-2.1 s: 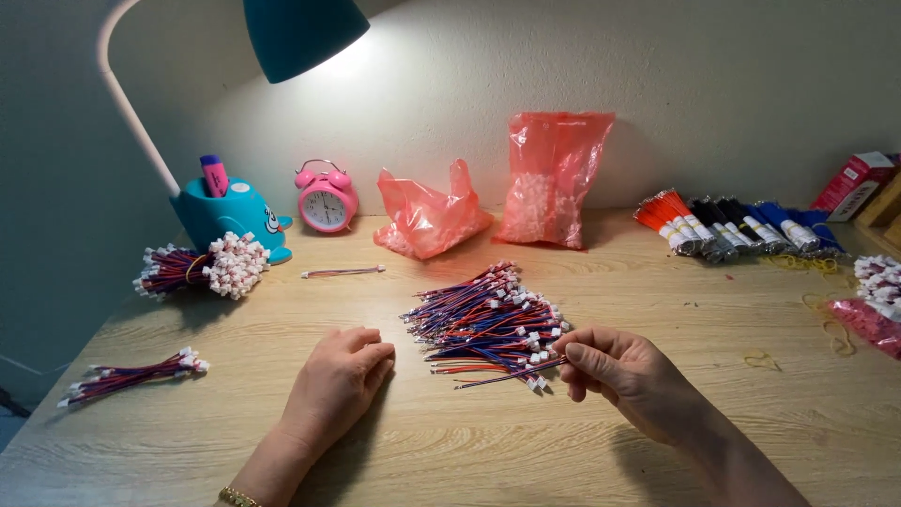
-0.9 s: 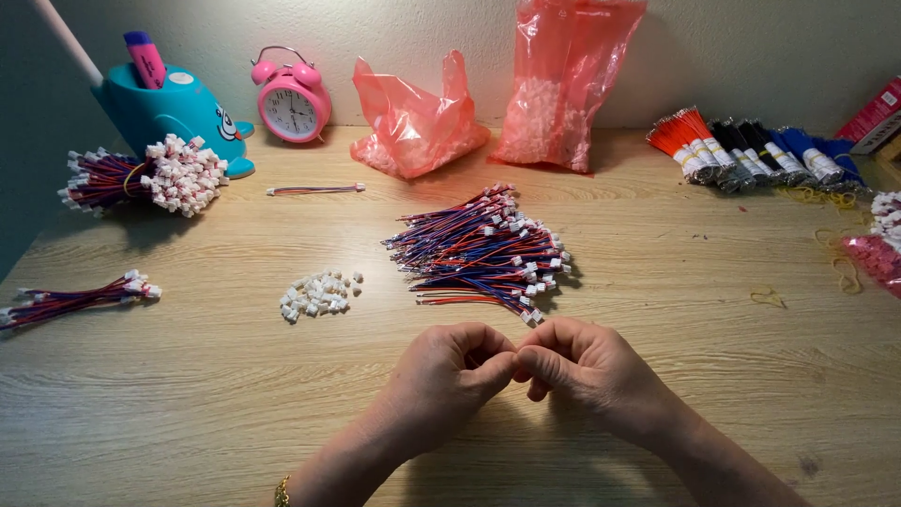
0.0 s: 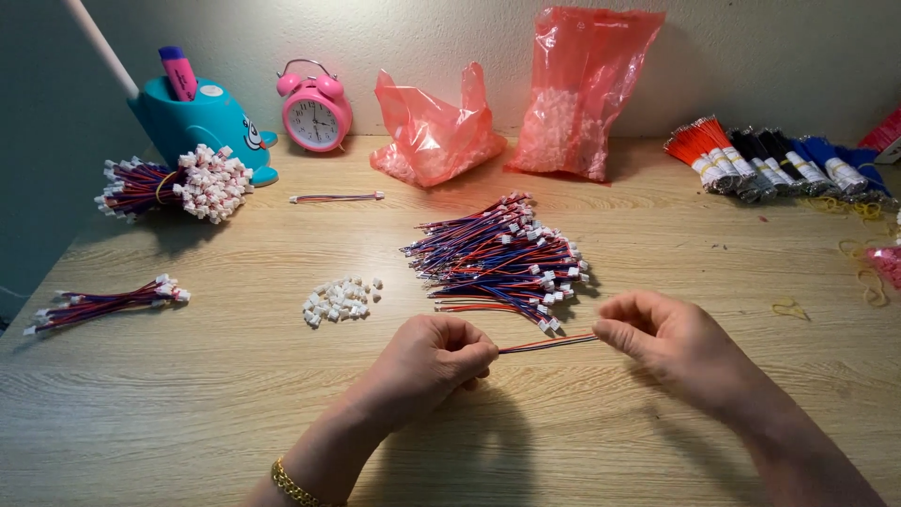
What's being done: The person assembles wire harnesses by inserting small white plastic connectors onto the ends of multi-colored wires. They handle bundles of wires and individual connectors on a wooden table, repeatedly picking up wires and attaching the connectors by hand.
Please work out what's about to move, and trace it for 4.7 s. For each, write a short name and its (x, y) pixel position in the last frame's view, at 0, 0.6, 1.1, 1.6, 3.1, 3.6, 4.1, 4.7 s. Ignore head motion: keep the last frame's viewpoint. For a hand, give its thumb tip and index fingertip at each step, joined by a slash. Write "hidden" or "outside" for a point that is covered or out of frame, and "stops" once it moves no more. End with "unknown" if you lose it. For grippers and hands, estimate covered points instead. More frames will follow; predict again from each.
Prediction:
red, blue and black wire set: (546, 344) (504, 343) (502, 342) (508, 341) (509, 331) (507, 334) stops
left hand: (499, 349)/(489, 370) (485, 328)/(494, 343) (489, 340)/(489, 348) (484, 338)/(484, 349) (493, 333)/(490, 319) (495, 333)/(497, 343) (500, 337)/(501, 344) (494, 337)/(493, 352)
right hand: (598, 328)/(595, 325) (508, 349)/(513, 364) (507, 347)/(512, 364) (504, 338)/(505, 353) (514, 331)/(509, 337) (511, 333)/(511, 341) (513, 337)/(516, 351) (512, 343)/(511, 358)

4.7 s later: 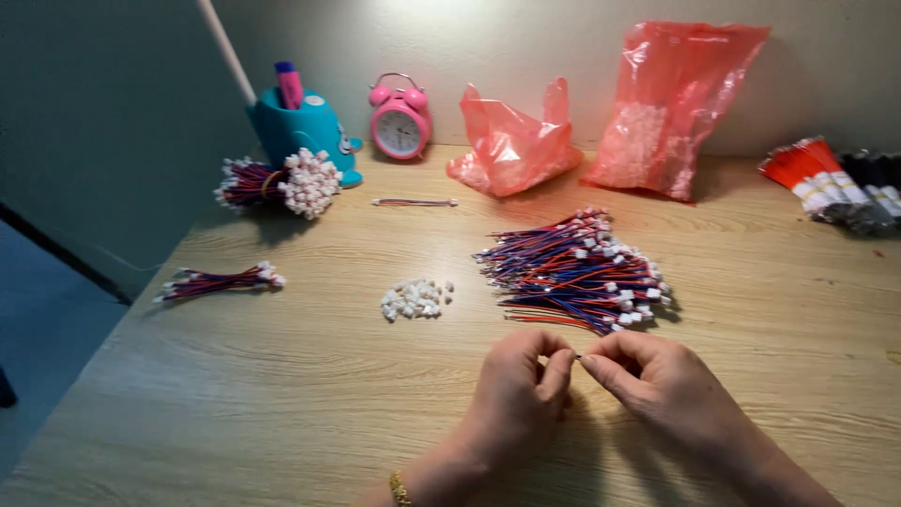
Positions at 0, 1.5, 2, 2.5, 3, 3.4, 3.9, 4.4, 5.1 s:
red, blue and black wire set: (581, 358) (581, 352) (564, 368) (570, 362) (574, 363) (574, 370) (574, 368) (573, 375) (550, 353)
left hand: (569, 353)/(567, 367) (525, 331)/(529, 351) (545, 344)/(550, 348) (553, 357)/(566, 355) (549, 359)/(557, 358) (553, 362)/(563, 367) (550, 356)/(556, 363) (553, 360)/(561, 367) (533, 344)/(540, 348)
right hand: (587, 361)/(584, 375) (585, 353)/(591, 372) (569, 367)/(565, 386) (576, 362)/(571, 377) (581, 365)/(584, 381) (579, 372)/(582, 390) (582, 371)/(589, 391) (576, 376)/(583, 394) (553, 352)/(565, 371)

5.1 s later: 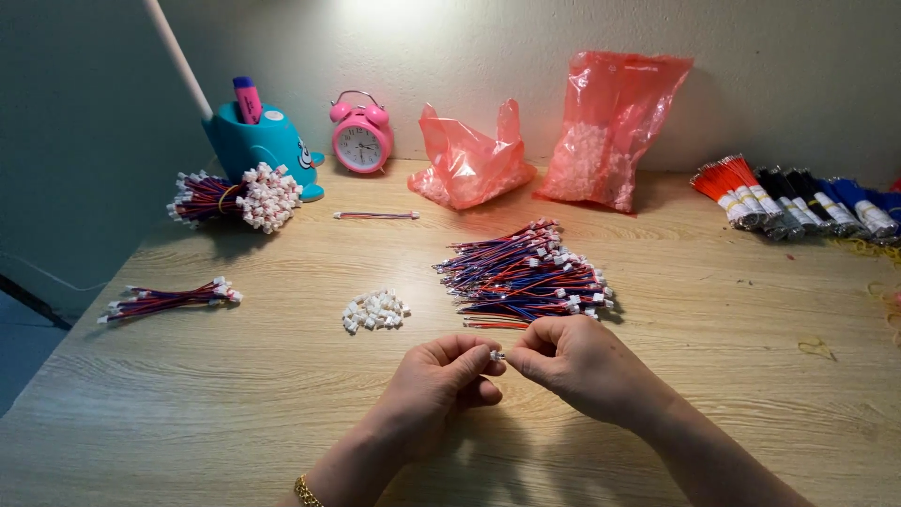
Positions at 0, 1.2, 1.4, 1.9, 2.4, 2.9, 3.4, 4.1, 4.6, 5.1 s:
red, blue and black wire set: (505, 356) (501, 352) (499, 351) (495, 348) (496, 341) (512, 332) (515, 334) (513, 324) (512, 334) (507, 344)
small white plastic connector: (494, 355) (493, 353) (493, 349) (489, 346) (488, 339) (502, 330) (505, 333) (503, 321) (501, 333) (499, 342)
left hand: (490, 348)/(496, 353) (489, 347)/(494, 347) (489, 344)/(495, 345) (487, 341)/(493, 340) (482, 329)/(482, 322) (292, 154)/(251, 121) (291, 129)/(235, 124) (278, 123)/(245, 101) (494, 327)/(497, 316) (495, 337)/(503, 331)
right hand: (508, 356)/(519, 373) (501, 351)/(512, 369) (503, 349)/(514, 367) (498, 350)/(502, 367) (499, 338)/(506, 358) (516, 335)/(522, 349) (522, 337)/(522, 349) (519, 324)/(524, 344) (518, 335)/(521, 350) (508, 343)/(518, 361)

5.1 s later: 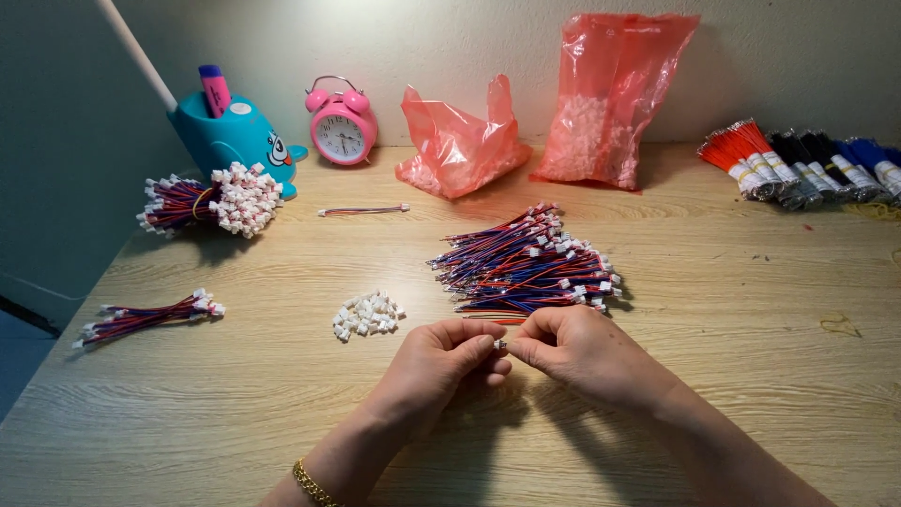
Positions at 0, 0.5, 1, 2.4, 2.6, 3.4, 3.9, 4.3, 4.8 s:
red, blue and black wire set: (507, 345) (508, 348) (509, 347) (492, 329) (494, 331) (497, 330) (499, 339) stops
small white plastic connector: (498, 344) (504, 348) (502, 346) (482, 328) (485, 330) (487, 329) (490, 338) stops
left hand: (493, 339)/(502, 330) (506, 346)/(510, 344) (499, 340)/(501, 336) (480, 321)/(474, 315) (479, 323)/(474, 314) (480, 327)/(485, 317) (483, 333)/(487, 317) (483, 333)/(496, 326) (481, 333)/(492, 326)
right hand: (508, 344)/(520, 363) (514, 349)/(524, 366) (509, 343)/(524, 359) (499, 323)/(505, 334) (494, 321)/(512, 339) (502, 316)/(525, 343) (501, 333)/(513, 344) stops

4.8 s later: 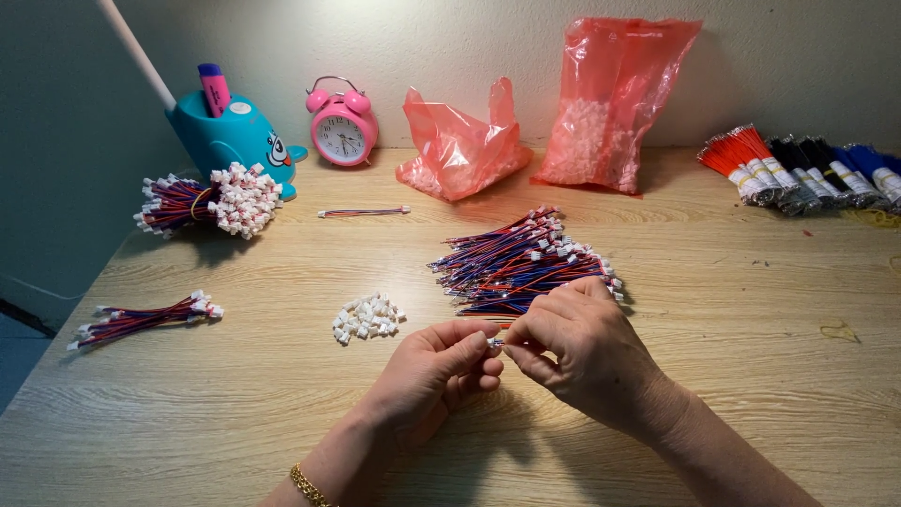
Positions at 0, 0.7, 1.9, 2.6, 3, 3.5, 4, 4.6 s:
red, blue and black wire set: (503, 344) (533, 339) (546, 349) (542, 358) (543, 448) stops
small white plastic connector: (493, 342) (499, 347) (487, 347) (487, 355) (482, 477) stops
left hand: (485, 339)/(495, 331) (496, 344)/(502, 337) (485, 344)/(482, 326) (486, 353)/(491, 333) (482, 431)/(497, 414) (487, 345)/(483, 342) stops
right hand: (507, 337)/(521, 348) (513, 368)/(513, 322) (608, 360)/(600, 347) (609, 363)/(597, 351) (585, 409)/(589, 419) (572, 353)/(581, 340) (569, 301)/(566, 291) (568, 310)/(572, 295)

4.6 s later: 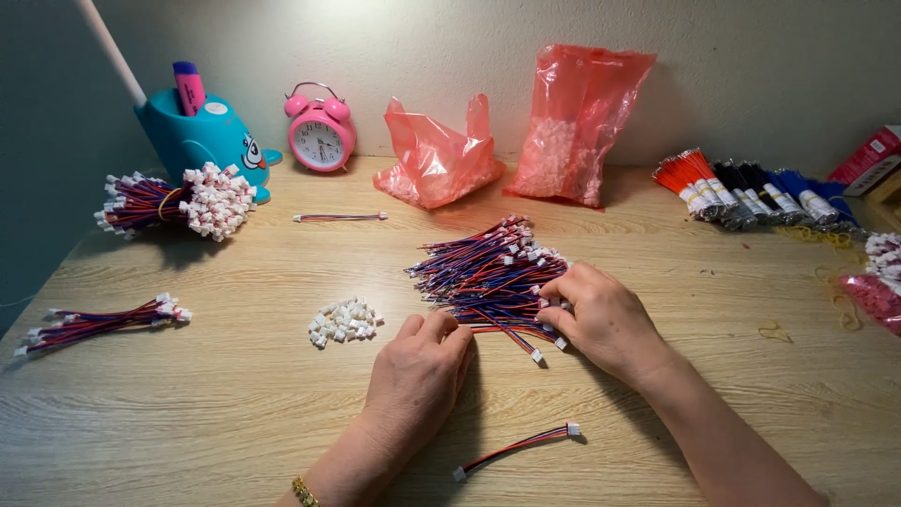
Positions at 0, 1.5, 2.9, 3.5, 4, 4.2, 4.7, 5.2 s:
red, blue and black wire set: (515, 300) (531, 363) (480, 346) (485, 339) (485, 335) stops
left hand: (464, 348)/(459, 347) (528, 373)/(531, 382) (482, 346)/(472, 369) (472, 341)/(475, 343) (472, 335)/(472, 339) (472, 337)/(476, 338) (477, 338)/(478, 344) (473, 332)/(465, 311)
right hand: (539, 312)/(543, 299) (539, 369)/(531, 361) (485, 357)/(476, 367) (496, 343)/(496, 354) (496, 333)/(499, 349) (496, 334)/(499, 349) (491, 340)/(486, 346) (499, 331)/(498, 345)

